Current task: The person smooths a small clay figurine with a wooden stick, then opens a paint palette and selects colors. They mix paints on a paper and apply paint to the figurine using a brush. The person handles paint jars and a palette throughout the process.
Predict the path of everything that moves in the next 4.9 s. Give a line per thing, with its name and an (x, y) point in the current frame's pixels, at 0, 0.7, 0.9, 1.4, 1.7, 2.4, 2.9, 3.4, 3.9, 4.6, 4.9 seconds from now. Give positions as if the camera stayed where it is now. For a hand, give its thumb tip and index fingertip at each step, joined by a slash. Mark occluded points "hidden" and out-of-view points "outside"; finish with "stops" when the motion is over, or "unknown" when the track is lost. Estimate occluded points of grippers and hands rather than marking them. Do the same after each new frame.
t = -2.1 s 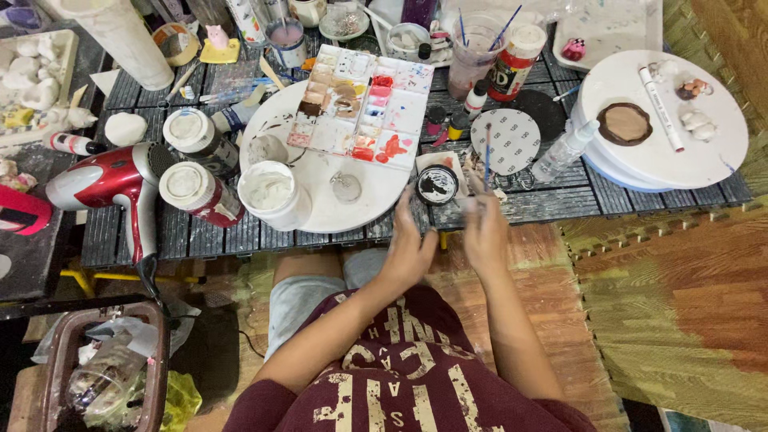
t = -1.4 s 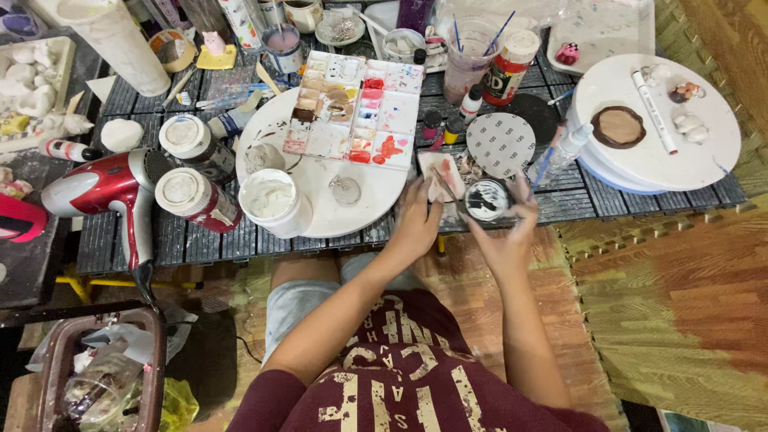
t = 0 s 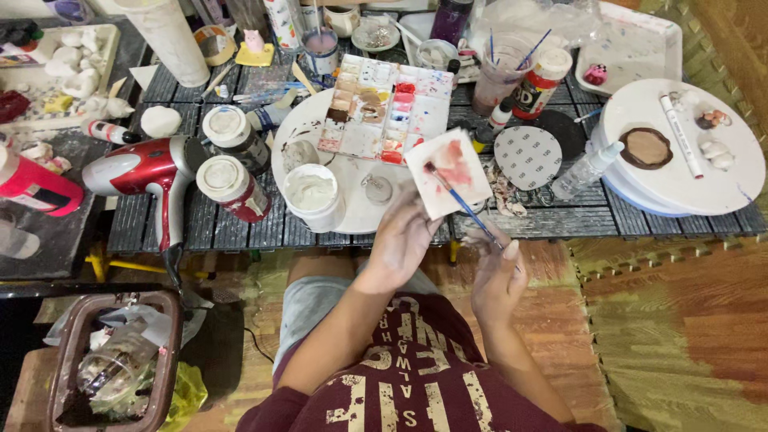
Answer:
blue paintbrush: (470, 214) (439, 228) (442, 224) (443, 217) (442, 209) (436, 212) (442, 210) (443, 215) (460, 210) (434, 203) (427, 202)
paint-stained white tissue: (448, 173) (425, 170) (431, 168) (436, 158) (431, 161) (428, 158) (435, 156) (387, 111) (427, 152) (405, 177) (411, 173)
open white jar: (314, 197) (314, 197) (314, 197) (314, 197) (314, 197) (314, 197) (314, 197) (314, 197) (273, 321) hidden hidden
left hand: (416, 202)/(428, 177) (420, 197)/(423, 186) (424, 190)/(428, 180) (424, 178)/(430, 169) (422, 179)/(425, 171) (418, 173)/(423, 164) (424, 165)/(431, 159) (386, 120)/(392, 121) (419, 157)/(425, 147) (399, 197)/(406, 190) (406, 201)/(403, 177)
right hand: (513, 248)/(487, 226) (449, 254)/(442, 241) (451, 253)/(446, 237) (453, 250)/(445, 236) (443, 223)/(432, 211) (440, 227)/(428, 223) (454, 232)/(435, 234) (463, 245)/(445, 248) (473, 240)/(458, 244) (442, 228)/(426, 230) (437, 233)/(421, 233)

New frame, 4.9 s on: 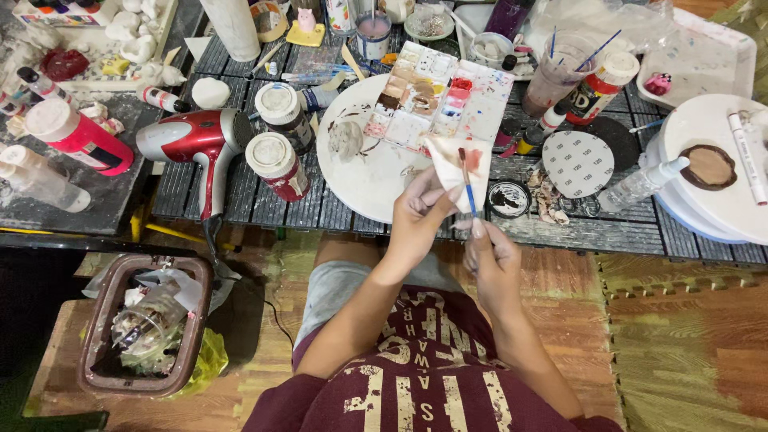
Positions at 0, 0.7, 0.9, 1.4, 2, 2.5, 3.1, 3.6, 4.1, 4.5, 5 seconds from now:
blue paintbrush: (470, 198) (457, 208) (452, 207) (448, 207) (452, 212) (457, 220) (484, 246) (622, 204) (575, 149) (588, 148) (572, 161)
paint-stained white tissue: (460, 167) (453, 174) (448, 172) (438, 177) (426, 177) (449, 173) (405, 103) (568, 209) (550, 165) (562, 175) (532, 173)
left hand: (448, 195)/(447, 170) (445, 185)/(447, 173) (439, 183)/(443, 169) (432, 178)/(433, 166) (413, 183)/(416, 168) (445, 184)/(454, 180) (408, 129)/(417, 127) (532, 221)/(534, 197) (505, 232)/(493, 192) (502, 230)/(492, 186) (479, 246)/(494, 217)
right hand: (477, 231)/(459, 229) (463, 231)/(445, 234) (460, 232)/(442, 236) (460, 233)/(444, 239) (463, 241)/(442, 245) (459, 246)/(445, 243) (492, 266)/(475, 274) (559, 211)/(572, 211) (542, 174)/(565, 173) (554, 173)/(581, 178) (544, 183)/(552, 181)

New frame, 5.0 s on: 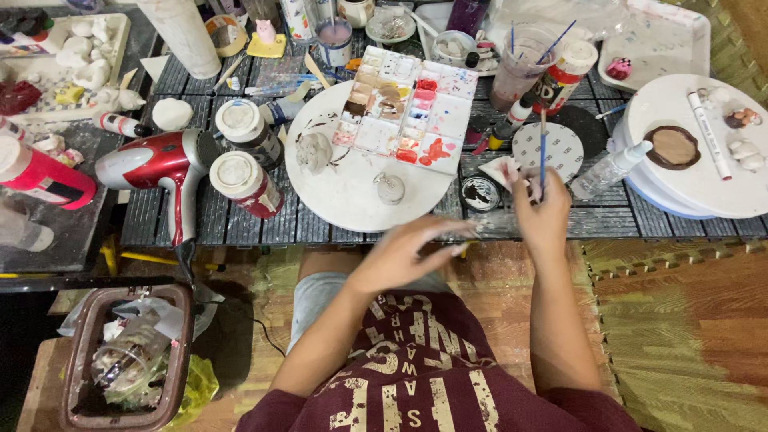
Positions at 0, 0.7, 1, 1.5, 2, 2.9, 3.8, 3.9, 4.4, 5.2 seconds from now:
blue paintbrush: (542, 156) (415, 175) (404, 173) (412, 171) (415, 170) (416, 172) (438, 157) (431, 156) (470, 156) (527, 191)
paint-stained white tissue: (504, 172) (491, 191) stops
white paint palette: (407, 109) (407, 109) (407, 109) (407, 109) (407, 109) (407, 109) (407, 115) (408, 114) (410, 119) (417, 129)
small grey clay figurine: (390, 187) (390, 191) (391, 193) (393, 190) (395, 190) (397, 189) (396, 197) (394, 198) (374, 200) (362, 198)
left hand: (457, 250)/(469, 221) (375, 223)/(369, 177) (364, 218)/(362, 176) (370, 216)/(366, 177) (374, 216)/(373, 177) (381, 222)/(376, 181) (396, 229)/(386, 176) (397, 224)/(393, 180) (391, 207)/(383, 185) (377, 209)/(371, 188)
right hand: (518, 180)/(525, 178) (386, 214)/(404, 178) (380, 209)/(395, 177) (385, 208)/(400, 173) (388, 207)/(406, 171) (392, 209)/(408, 175) (401, 203)/(413, 188) (399, 209)/(407, 190) (476, 183)/(452, 190) (542, 195)/(512, 181)

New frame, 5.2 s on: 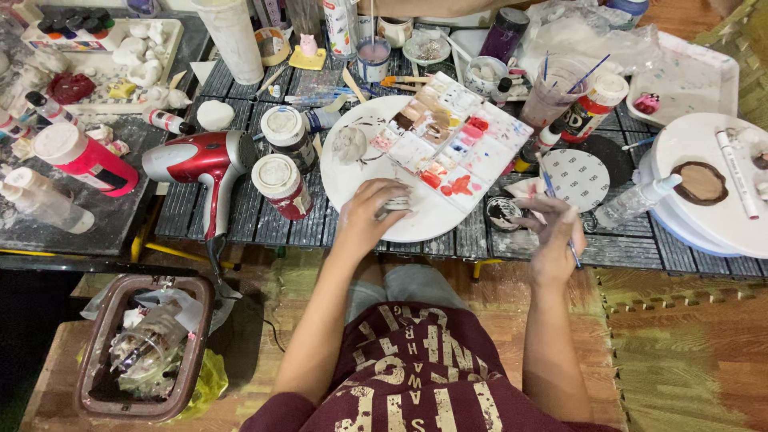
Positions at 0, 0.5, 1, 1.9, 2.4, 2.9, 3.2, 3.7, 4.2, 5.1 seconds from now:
blue paintbrush: (557, 206) (555, 204) (523, 198) (580, 138) (599, 146) (531, 209) (496, 222) (491, 207) (492, 215) (506, 211)
white paint palette: (452, 140) (459, 146) (459, 145) (451, 134) (460, 146) (465, 155) stops
small grey clay figurine: (395, 202) (384, 198) (388, 193) (397, 202) (383, 201) (370, 190) stops
rough grey clay lump: (349, 143) (352, 133) (353, 134) (349, 143) (353, 135) (359, 124) stops
small yellow paint jar: (523, 164) hidden hidden hidden (543, 167) (464, 240) (439, 240) (429, 228) (437, 228) (442, 230)
small black paint jar cap: (530, 152) (530, 152) (530, 152) (530, 152) (549, 158) (489, 231) (462, 241) (451, 229) (463, 233) (475, 232)
left hand: (408, 214)/(404, 192) (398, 207)/(392, 187) (397, 202)/(396, 184) (410, 221)/(397, 182) (394, 221)/(379, 171) (460, 262)/(463, 232) (424, 220)/(446, 234) (413, 208)/(429, 220) (425, 207)/(443, 225) (434, 206)/(437, 243)
right hand: (573, 211)/(541, 196) (565, 212)/(538, 201) (525, 206)/(505, 192) (521, 163)/(547, 149) (531, 165)/(557, 150) (482, 238)/(520, 239) (451, 254)/(489, 252) (444, 239)/(477, 239) (455, 249)/(498, 257) (471, 249)/(513, 251)

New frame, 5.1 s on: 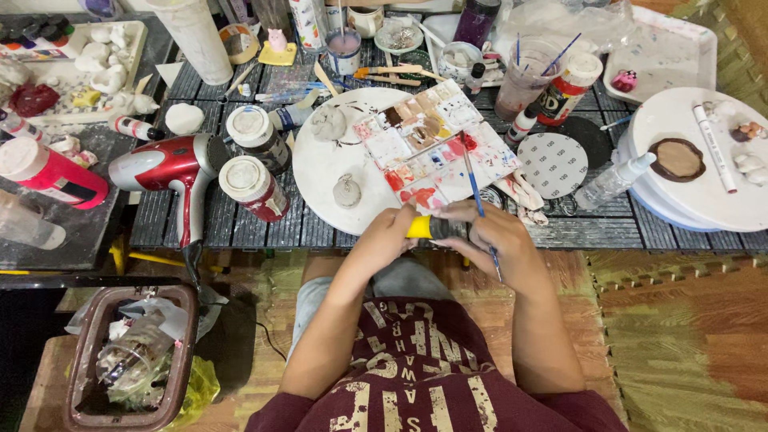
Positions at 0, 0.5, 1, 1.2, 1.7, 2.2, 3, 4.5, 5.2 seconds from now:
blue paintbrush: (479, 204) (580, 204) (571, 222) (579, 227) (533, 219) (503, 231) (462, 249) (484, 211) (474, 132)
white paint palette: (436, 146) (436, 146) (436, 146) (436, 146) (437, 147) (435, 154) (406, 169) stops
small yellow paint jar: (419, 227) (399, 207) (393, 193) (393, 192) (399, 206) (391, 208) (392, 219) stops
small black paint jar cap: (445, 228) (539, 219) (523, 227) (520, 235) (520, 235) (520, 235) (520, 235) hidden hidden
left hand: (411, 202)/(417, 239) (386, 184)/(396, 221) (373, 175)/(398, 201) (371, 177)/(396, 199) (380, 184)/(401, 204) (370, 188)/(392, 205) (373, 195)/(394, 215) stops
right hand: (446, 245)/(487, 244) (524, 224)/(552, 227) (512, 234)/(536, 244) (529, 238)/(540, 236) (551, 224)/(533, 215) (517, 236)/(507, 230) (460, 239)/(459, 244) (514, 202)/(501, 208) (476, 128)/(474, 130)

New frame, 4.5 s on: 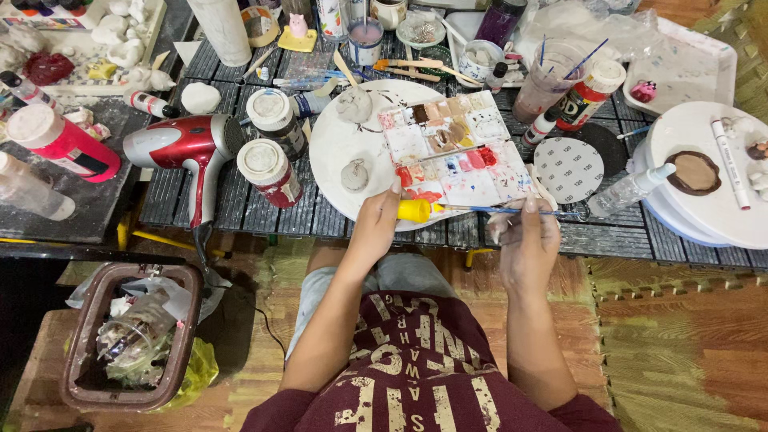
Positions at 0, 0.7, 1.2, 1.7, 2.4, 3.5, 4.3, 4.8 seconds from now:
blue paintbrush: (502, 210) (497, 130) (450, 117) (452, 120) (448, 120) (449, 114) (450, 107) (449, 100)
right hand: (533, 203)/(519, 209) (500, 125)/(497, 128) (456, 114)/(461, 113) (453, 121)/(450, 110) (450, 121)/(447, 109) (449, 115)/(455, 112) (447, 107)/(453, 105) (448, 103)/(453, 100)

